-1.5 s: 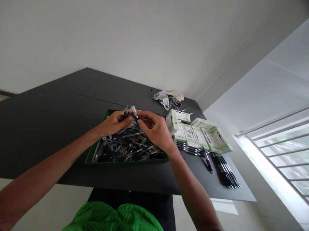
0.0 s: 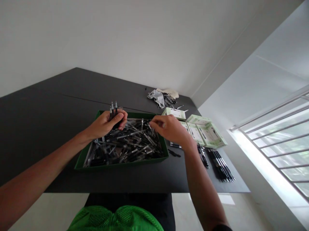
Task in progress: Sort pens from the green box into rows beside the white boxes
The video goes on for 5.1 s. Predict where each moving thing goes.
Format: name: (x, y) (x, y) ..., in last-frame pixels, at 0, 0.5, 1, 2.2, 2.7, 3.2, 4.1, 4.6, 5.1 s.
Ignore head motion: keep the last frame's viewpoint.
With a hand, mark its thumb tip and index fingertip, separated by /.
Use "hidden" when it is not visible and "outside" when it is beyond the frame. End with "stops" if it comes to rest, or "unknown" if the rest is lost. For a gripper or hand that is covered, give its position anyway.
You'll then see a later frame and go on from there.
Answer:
black and clear pen: hidden hidden hidden hidden hidden hidden (140, 127) (142, 104) (139, 101)
left hand: (125, 114)/(124, 121) (123, 111)/(122, 119) (123, 110)/(122, 118) (124, 111)/(122, 120) (124, 112)/(122, 120) (124, 111)/(122, 120) (122, 109)/(121, 116) (123, 111)/(129, 114) (123, 112)/(125, 114)
right hand: (151, 121)/(153, 127) (130, 137)/(128, 139) (129, 141)/(129, 141) (130, 142)/(128, 141) (131, 141)/(132, 139) unknown

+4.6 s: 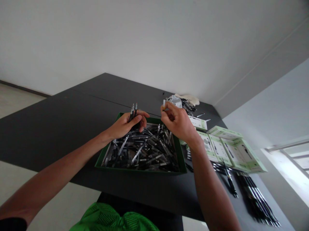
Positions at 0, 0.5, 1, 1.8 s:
bunch of black pens: (133, 116) (133, 118) (135, 120) (137, 121)
black and clear pen: (163, 111) (160, 108) (157, 101) (153, 103)
right hand: (161, 114)/(162, 116) (163, 113)/(150, 109) (162, 119)/(145, 98) (157, 122)/(143, 95)

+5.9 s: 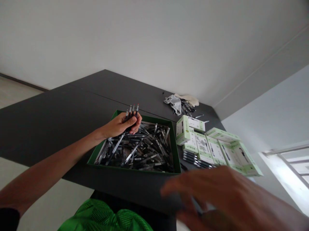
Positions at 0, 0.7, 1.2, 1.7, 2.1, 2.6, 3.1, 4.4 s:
bunch of black pens: (128, 117) (129, 119) (129, 117) (128, 117) (129, 117) (123, 119) (126, 124) (125, 121)
black and clear pen: (135, 116) (139, 118) (216, 160) (212, 177) (212, 173) (215, 176) stops
black and clear pen: hidden hidden hidden hidden hidden hidden (147, 123) (210, 170)
left hand: (138, 120)/(138, 125) (137, 122)/(141, 129) (137, 120)/(149, 121) (138, 119)/(149, 121) (138, 119)/(149, 123) (130, 120)/(148, 115) (134, 127)/(152, 117) (134, 124)/(151, 125)

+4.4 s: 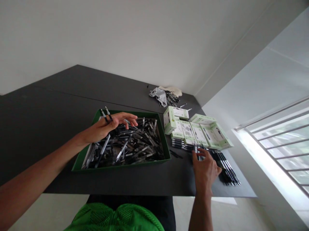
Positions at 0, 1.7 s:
right hand: (195, 152)/(197, 150) (180, 154)/(177, 151)

